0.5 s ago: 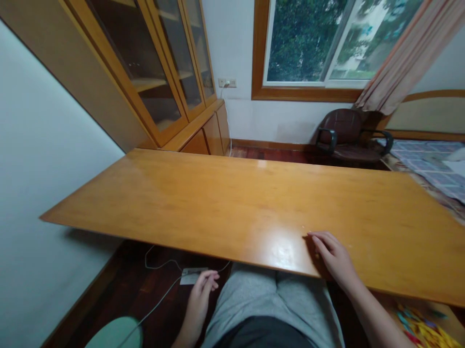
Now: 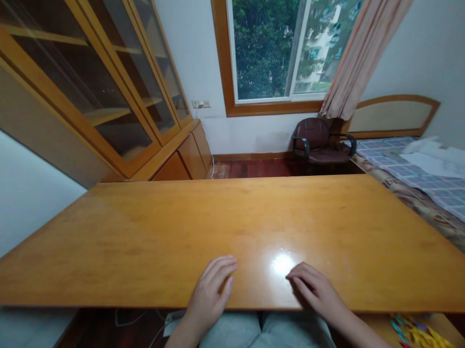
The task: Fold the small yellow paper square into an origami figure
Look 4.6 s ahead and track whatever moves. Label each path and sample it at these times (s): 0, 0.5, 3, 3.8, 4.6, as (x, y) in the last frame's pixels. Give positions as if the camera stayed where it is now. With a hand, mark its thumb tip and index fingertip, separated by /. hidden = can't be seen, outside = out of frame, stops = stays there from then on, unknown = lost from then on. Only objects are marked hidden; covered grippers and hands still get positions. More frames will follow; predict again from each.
small yellow paper square: hidden outside hidden (407, 299) (289, 281)
small yellow paper square: hidden hidden hidden (418, 307) (286, 272)
left hand: (229, 281)/(238, 271) (243, 259)/(246, 242) (245, 258)/(244, 240) (255, 265)/(253, 256) (281, 275)/(278, 280)
right hand: (297, 279)/(289, 282) (361, 344)/(355, 339) unknown

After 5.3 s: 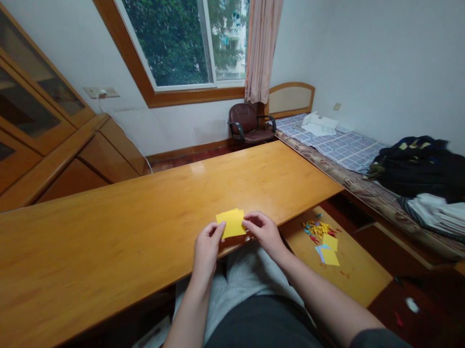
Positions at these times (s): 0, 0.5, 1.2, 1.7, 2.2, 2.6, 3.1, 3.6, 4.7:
small yellow paper square: (230, 223) (223, 228) (216, 228) (215, 228) (213, 227) (212, 230) (198, 227) (181, 223) (103, 239)
small yellow paper square: (234, 222) (287, 239) (327, 253) (328, 252) (327, 255) (327, 255) (327, 255) hidden hidden
left hand: (225, 224)/(227, 229) (220, 226)/(219, 230) (216, 225)/(207, 221) (214, 225)/(206, 221) (210, 226)/(205, 220) (207, 230)/(203, 229) (193, 227)/(193, 231) (175, 224)/(172, 222) (92, 236)/(87, 227)
right hand: (245, 222)/(245, 219) (296, 237)/(296, 236) (331, 258)/(333, 259) (334, 257)/(333, 258) (342, 232)/(341, 230) (241, 221)/(239, 223) (204, 223)/(206, 227) (205, 213)/(206, 217) (206, 212)/(207, 217)

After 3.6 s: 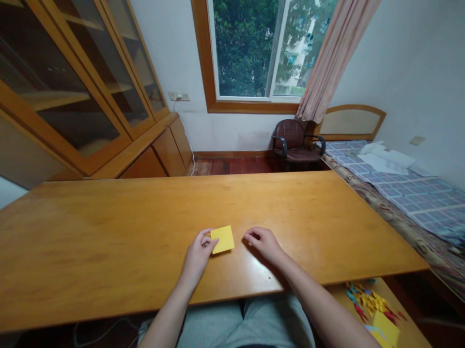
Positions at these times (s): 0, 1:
small yellow paper square: (222, 239) (157, 227)
left hand: (218, 239)/(214, 234) (151, 223)/(150, 212)

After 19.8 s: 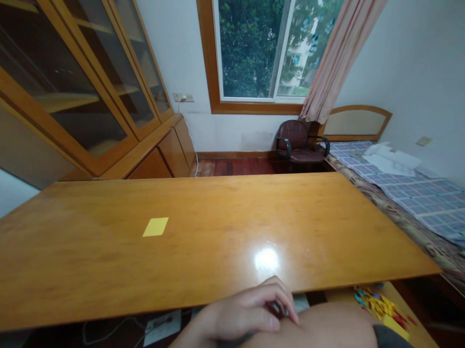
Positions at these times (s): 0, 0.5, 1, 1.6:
left hand: (284, 331)/(300, 326) (297, 326)/(312, 322) (233, 271)/(241, 274) (297, 294)/(302, 268)

